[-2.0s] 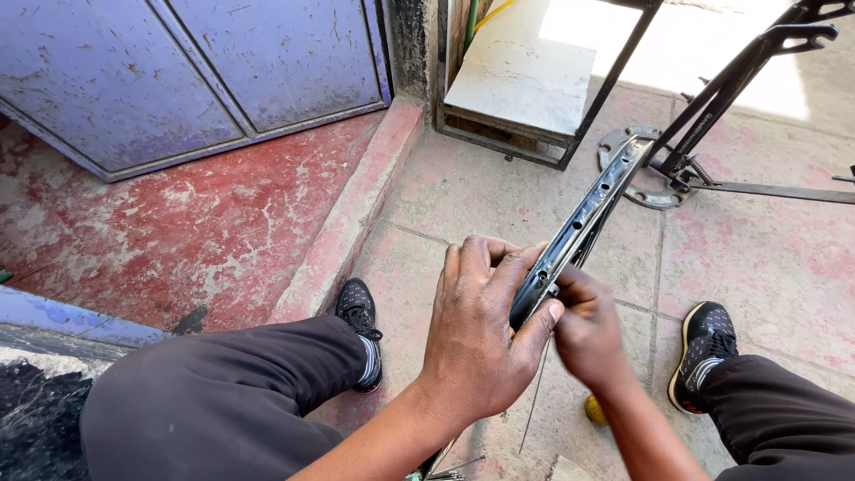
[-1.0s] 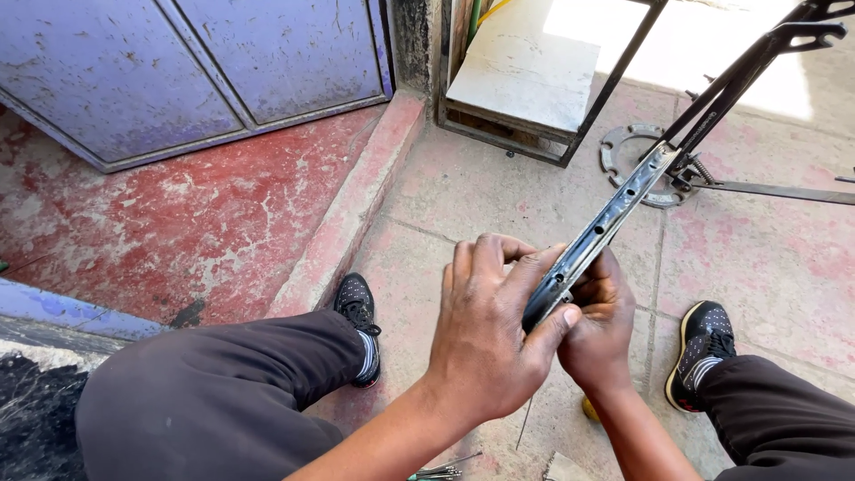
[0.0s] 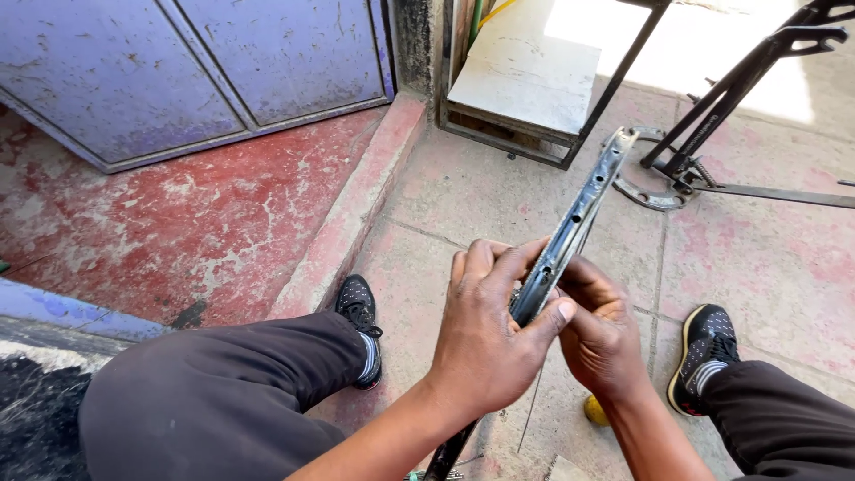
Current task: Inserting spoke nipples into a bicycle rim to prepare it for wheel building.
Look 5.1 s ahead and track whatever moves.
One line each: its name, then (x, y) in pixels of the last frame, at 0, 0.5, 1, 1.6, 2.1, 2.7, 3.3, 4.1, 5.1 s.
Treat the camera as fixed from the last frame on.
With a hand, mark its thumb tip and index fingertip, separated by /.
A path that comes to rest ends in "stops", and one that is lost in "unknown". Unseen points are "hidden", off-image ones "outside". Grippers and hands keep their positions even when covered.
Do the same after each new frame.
small silver spoke wrench: (553, 294) (607, 256) (543, 289) (548, 279) (541, 281) (550, 292) (552, 291) (555, 288) (548, 297)
left hand: (561, 304)/(545, 241) (544, 299)/(538, 293) (532, 310)/(550, 246) (536, 304)/(548, 239) (536, 300)/(541, 236) (553, 307)/(553, 241) (555, 307)/(546, 244) (557, 305)/(546, 239) (551, 312)/(535, 250)
right hand: (551, 300)/(540, 263) (603, 277)/(608, 270) (550, 295)/(549, 287) (549, 280)/(519, 267) (549, 288)/(537, 260) (554, 321)/(538, 286) (542, 310)/(538, 275) (538, 313)/(538, 269) (535, 309)/(543, 254)

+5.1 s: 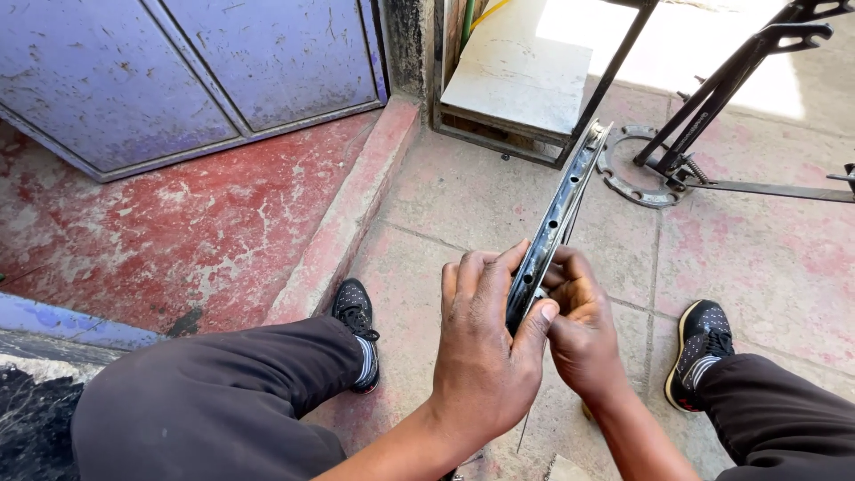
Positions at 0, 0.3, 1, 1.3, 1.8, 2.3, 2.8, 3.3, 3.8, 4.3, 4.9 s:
left hand: (543, 307)/(526, 245) (543, 304)/(529, 249) (524, 328)/(519, 271) (525, 299)/(525, 241) (526, 302)/(526, 240) (528, 303)/(523, 242) (534, 307)/(531, 243) (530, 303)/(525, 241) (537, 294)/(526, 236) (536, 300)/(532, 239) (529, 302)/(527, 240)
right hand: (527, 305)/(535, 250) (538, 304)/(548, 286) (533, 295)/(531, 281) (529, 298)/(529, 275) (545, 276)/(531, 268) (535, 292)/(543, 267) (519, 301)/(516, 274) (532, 304)/(540, 297) (538, 294)/(513, 260) (522, 287)/(541, 275) (509, 308)/(525, 305)

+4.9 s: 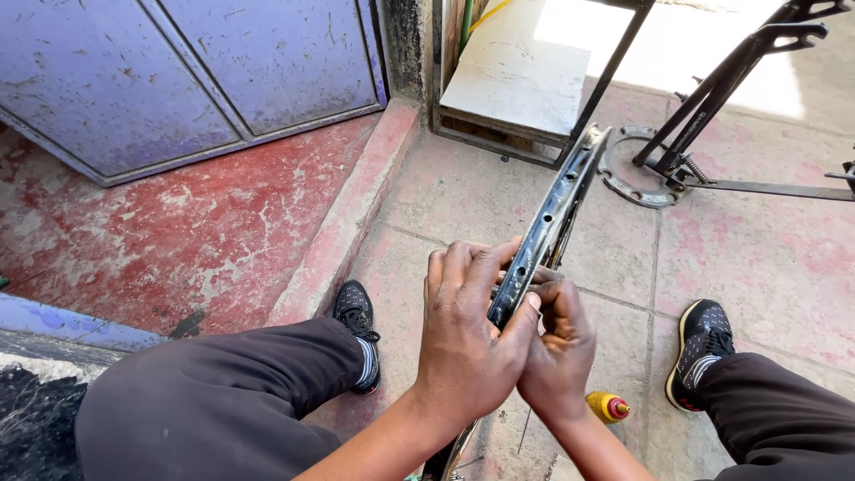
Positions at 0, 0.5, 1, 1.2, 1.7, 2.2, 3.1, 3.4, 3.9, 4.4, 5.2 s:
black spoked bicycle wheel: (514, 285) (531, 280) (519, 281) (515, 280) (514, 282) (524, 282) (535, 285) (523, 284) (535, 285) (522, 281) (520, 282)
small silver spoke wrench: hidden (569, 260) (539, 281) (535, 281) (530, 281) (546, 286) (554, 296) (539, 286) (555, 293) (550, 287) (542, 280)
left hand: (525, 304)/(522, 242) (530, 335)/(543, 312) (526, 301)/(524, 258) (522, 297)/(523, 252) (527, 297)/(520, 249) (540, 307)/(529, 259) (548, 316)/(540, 268) (549, 299)/(526, 258) (549, 308)/(540, 263) (541, 299)/(528, 257) (538, 302)/(525, 260)
right hand: (506, 310)/(522, 307) (562, 272)/(565, 262) (548, 292)/(532, 281) (547, 290)/(539, 276) (536, 293)/(545, 267) (525, 301)/(518, 271) (530, 302)/(549, 256) (543, 303)/(524, 247) (535, 304)/(548, 258) (538, 301)/(549, 291) (539, 295)/(549, 281)

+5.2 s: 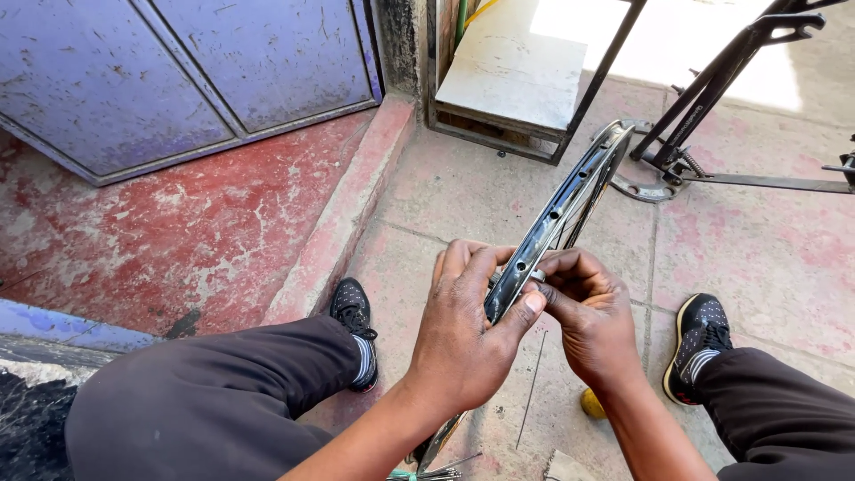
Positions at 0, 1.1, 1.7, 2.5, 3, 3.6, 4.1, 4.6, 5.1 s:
small silver spoke wrench: (537, 275) (518, 271) (520, 267) hidden hidden (544, 291) (541, 292) (543, 294) (563, 270)
left hand: (532, 297)/(519, 256) (511, 295)/(508, 241) (513, 288)/(509, 236) (515, 291)/(503, 236) (530, 296)/(516, 242) (544, 308)/(532, 245) (540, 304)/(526, 245) (547, 314)/(532, 245) (541, 308)/(529, 246)
right hand: (535, 291)/(544, 276) (517, 285)/(523, 271) (516, 281)/(513, 260) (515, 294)/(526, 276) (519, 300)/(516, 256) (527, 293)/(545, 278) (527, 297)/(539, 286) (521, 285)/(536, 262) (509, 296)/(511, 268)

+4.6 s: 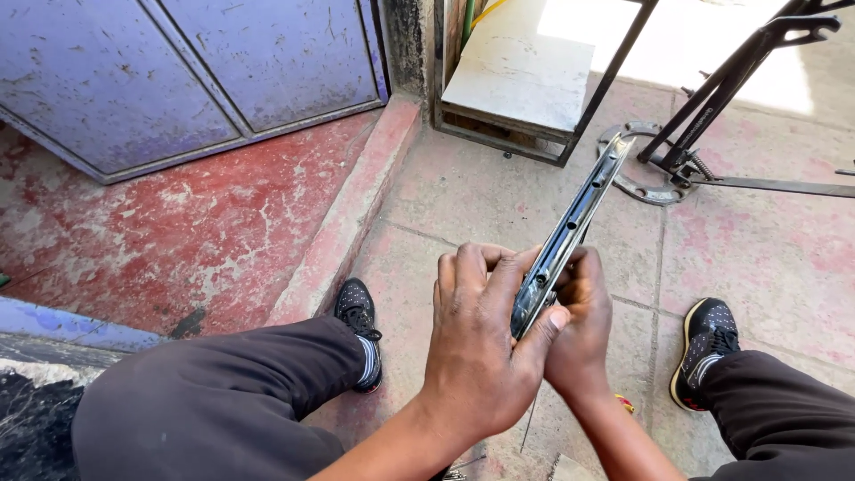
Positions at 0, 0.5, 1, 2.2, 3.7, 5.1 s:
black spoked bicycle wheel: (536, 289) (532, 287) (513, 278) (507, 285) (512, 286) (532, 290)
small silver spoke wrench: (550, 297) (571, 273) (594, 247) (520, 275) hidden (543, 301)
left hand: (555, 317)/(541, 247) (550, 310)/(539, 248) (539, 297)/(542, 269) (512, 300)/(511, 228) (518, 305)/(522, 232) (532, 321)/(539, 255)
right hand: (528, 288)/(544, 265) (516, 298)/(519, 270) (580, 264)/(586, 259) (523, 283)/(515, 272) (542, 272)/(512, 264) (547, 307)/(530, 261)

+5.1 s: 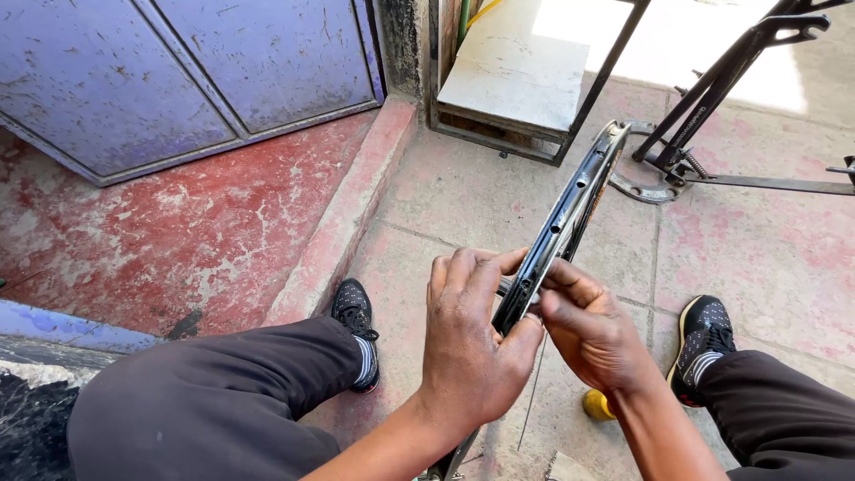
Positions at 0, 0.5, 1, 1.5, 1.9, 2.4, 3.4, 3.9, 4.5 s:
black spoked bicycle wheel: (524, 289) (508, 297) (508, 298) (514, 295) stops
small silver spoke wrench: (536, 299) hidden hidden hidden hidden hidden hidden (524, 275) (522, 274)
left hand: (524, 320)/(529, 253) (513, 301)/(521, 244) (528, 287)/(519, 271) (535, 288)/(526, 270) (534, 283)/(524, 281) (529, 273)/(530, 248) (520, 267)/(530, 243) (516, 268)/(532, 234) (512, 301)/(524, 243)
right hand: (539, 305)/(522, 260) (499, 347)/(500, 323) (492, 346)/(503, 336) (499, 342)/(489, 337) (510, 330)/(485, 318) (494, 327)/(491, 292) (501, 292)/(508, 275) (518, 289)/(525, 271) (535, 280)/(515, 266)

